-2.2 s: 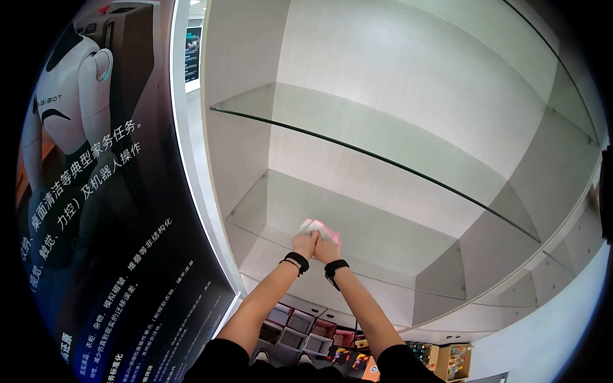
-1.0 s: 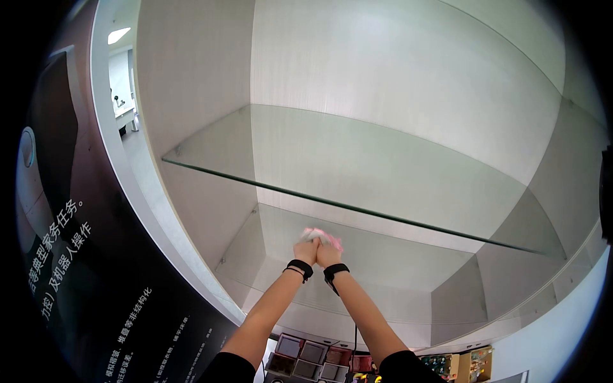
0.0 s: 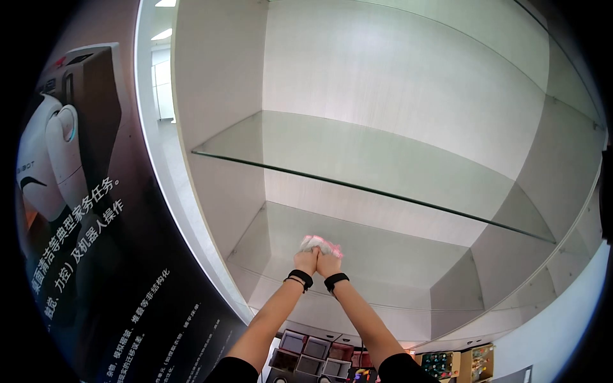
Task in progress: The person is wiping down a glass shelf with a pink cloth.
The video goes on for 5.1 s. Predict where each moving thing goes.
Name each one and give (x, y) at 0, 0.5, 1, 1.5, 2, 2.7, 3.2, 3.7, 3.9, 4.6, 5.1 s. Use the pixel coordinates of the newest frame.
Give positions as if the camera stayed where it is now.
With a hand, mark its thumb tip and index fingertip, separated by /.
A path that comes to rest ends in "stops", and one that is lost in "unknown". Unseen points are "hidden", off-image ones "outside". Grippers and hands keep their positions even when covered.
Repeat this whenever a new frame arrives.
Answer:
pink and white cloth: (321, 245) (316, 264) (317, 240) (315, 222) (312, 237) (304, 248) (307, 229) (302, 248) (297, 257) (297, 245) (297, 235)
left hand: (315, 254)/(314, 250) (308, 276)/(307, 268) (310, 250)/(309, 242) (310, 228)/(309, 224) (304, 246)/(304, 241) (298, 259)/(297, 251) (301, 238)/(300, 232) (295, 260)/(295, 252) (289, 269)/(289, 261) (289, 255)/(289, 248) (291, 242)/(290, 236)
right hand: (317, 253)/(317, 246) (313, 275)/(310, 263) (312, 248)/(313, 242) (313, 229)/(315, 223) (308, 243)/(310, 239) (300, 259)/(300, 249) (304, 230)/(306, 236) (299, 256)/(300, 250) (293, 266)/(293, 260) (294, 257)/(295, 249) (292, 240)/(294, 237)

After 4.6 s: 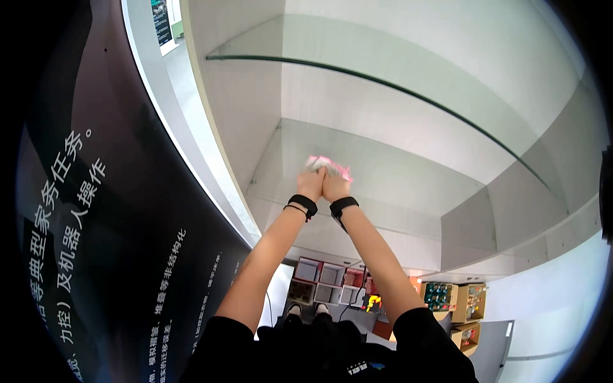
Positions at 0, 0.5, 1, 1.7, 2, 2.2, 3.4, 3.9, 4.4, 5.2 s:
pink and white cloth: (329, 167) (327, 154) (327, 164) (327, 167) (326, 167) (326, 168) (324, 146) (320, 162) (321, 140) (318, 153)
left hand: (321, 179)/(320, 170) (320, 163)/(319, 156) (320, 176)/(318, 166) (320, 178)/(318, 169) (319, 178)/(318, 169) (319, 178)/(319, 167) (317, 157)/(316, 145) (315, 176)/(312, 164) (317, 155)/(314, 142) (312, 163)/(311, 157)
right hand: (325, 180)/(325, 171) (323, 161)/(323, 157) (325, 176)/(323, 167) (324, 177)/(322, 168) (324, 178)/(323, 166) (324, 177)/(324, 164) (319, 147)/(323, 155) (316, 169)/(314, 163) (320, 158)/(319, 149) (315, 166)/(313, 154)

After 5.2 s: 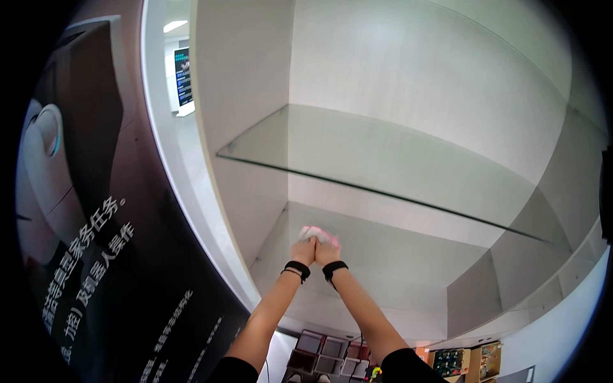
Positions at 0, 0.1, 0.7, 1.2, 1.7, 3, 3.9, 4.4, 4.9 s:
pink and white cloth: (319, 236) (317, 242) (311, 243) (311, 220) (311, 216) (388, 277) (361, 254) (375, 255) (295, 244)
left hand: (313, 245)/(312, 239) (311, 253)/(309, 247) (307, 254)/(306, 246) (307, 229)/(306, 222) (306, 226)/(304, 219) (377, 289)/(380, 275) (353, 265)/(352, 254) (363, 266)/(364, 255) (291, 257)/(287, 246)
right hand: (316, 248)/(315, 236) (313, 253)/(312, 243) (309, 250)/(309, 247) (307, 223)/(310, 226) (307, 220)/(308, 222) (382, 290)/(386, 279) (361, 268)/(359, 261) (371, 267)/(373, 255) (295, 254)/(294, 246)

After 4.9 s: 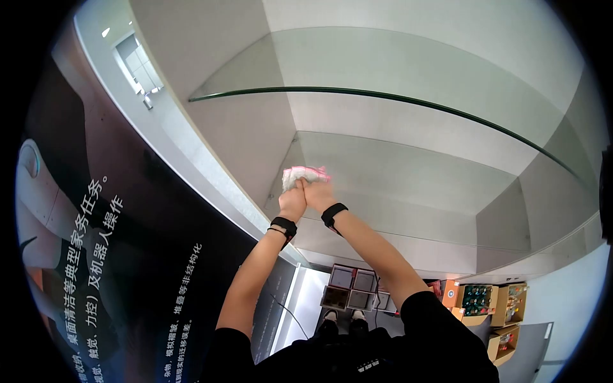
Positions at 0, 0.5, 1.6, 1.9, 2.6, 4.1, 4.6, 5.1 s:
pink and white cloth: (305, 175) (398, 169) (388, 146) (351, 139) (337, 180) (441, 207) (458, 219) (504, 211)
left hand: (302, 190)/(297, 178) (391, 178)/(387, 170) (381, 153)/(381, 149) (342, 150)/(341, 147) (331, 190)/(331, 185) (439, 218)/(438, 214) (446, 228)/(445, 219) (494, 224)/(495, 217)
right hand: (305, 185)/(305, 177) (397, 184)/(396, 174) (384, 158)/(387, 153) (347, 146)/(347, 143) (341, 195)/(338, 187) (445, 223)/(448, 207) (457, 235)/(457, 223) (500, 227)/(503, 218)

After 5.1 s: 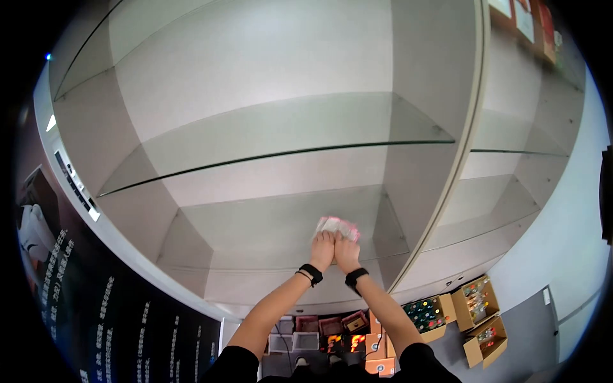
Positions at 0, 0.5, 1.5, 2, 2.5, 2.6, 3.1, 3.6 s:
pink and white cloth: (337, 227) (257, 239) (305, 211) (245, 220) (301, 208) (306, 207) (301, 204) (297, 203)
left hand: (329, 243)/(328, 236) (253, 251)/(252, 247) (299, 225)/(300, 219) (241, 233)/(239, 228) (300, 222)/(299, 215) (303, 221)/(301, 216) (291, 219)/(290, 208) (291, 220)/(290, 212)
right hand: (336, 244)/(338, 234) (261, 246)/(260, 237) (305, 225)/(308, 210) (248, 232)/(246, 222) (303, 221)/(302, 210) (307, 221)/(306, 210) (299, 214)/(302, 202) (296, 214)/(298, 204)

